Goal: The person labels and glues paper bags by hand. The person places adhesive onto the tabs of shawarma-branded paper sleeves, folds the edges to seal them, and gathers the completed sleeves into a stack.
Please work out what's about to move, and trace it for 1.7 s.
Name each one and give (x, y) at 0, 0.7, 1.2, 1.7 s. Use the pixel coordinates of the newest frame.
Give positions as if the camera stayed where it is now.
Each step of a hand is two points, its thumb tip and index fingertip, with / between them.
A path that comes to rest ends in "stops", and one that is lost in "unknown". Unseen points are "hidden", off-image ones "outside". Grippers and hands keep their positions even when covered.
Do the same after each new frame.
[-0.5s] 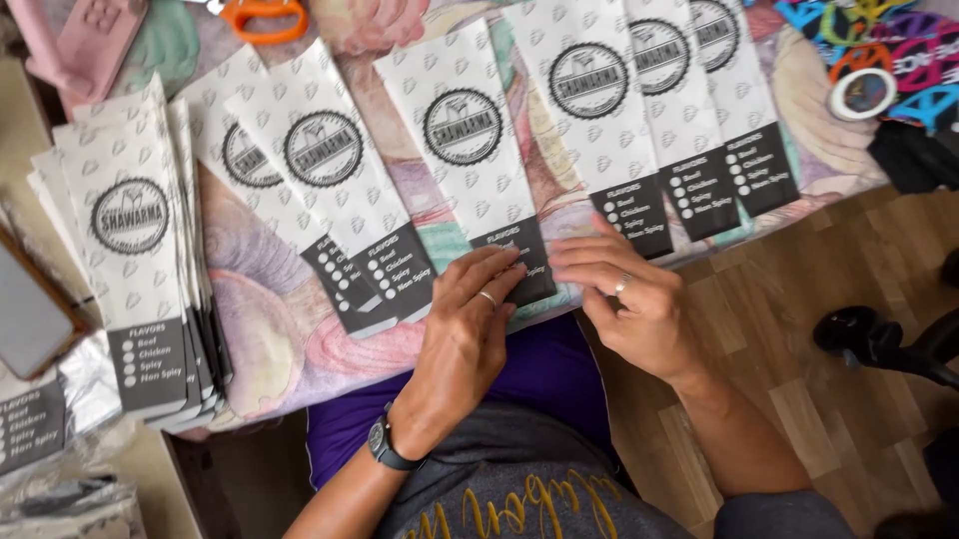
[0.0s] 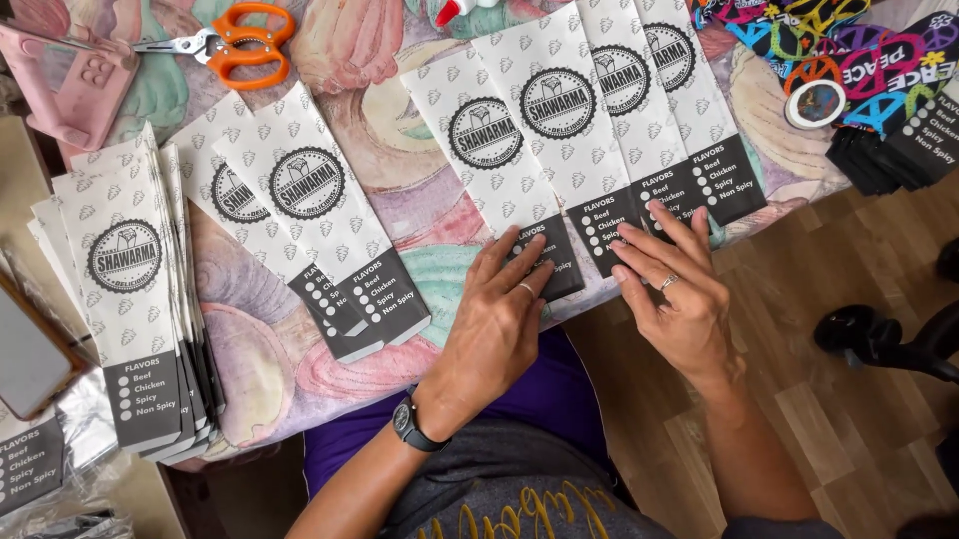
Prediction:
white and black shawarma paper sleeve: (496, 169) (480, 181) stops
white and black shawarma paper sleeve: (325, 217) (395, 215) stops
left hand: (539, 301)/(552, 266) (447, 328)/(463, 271) (464, 347)/(457, 335) (464, 336)/(456, 333)
right hand: (613, 262)/(612, 244) (533, 305)/(529, 287) (475, 339)/(472, 332) (471, 325)/(482, 325)

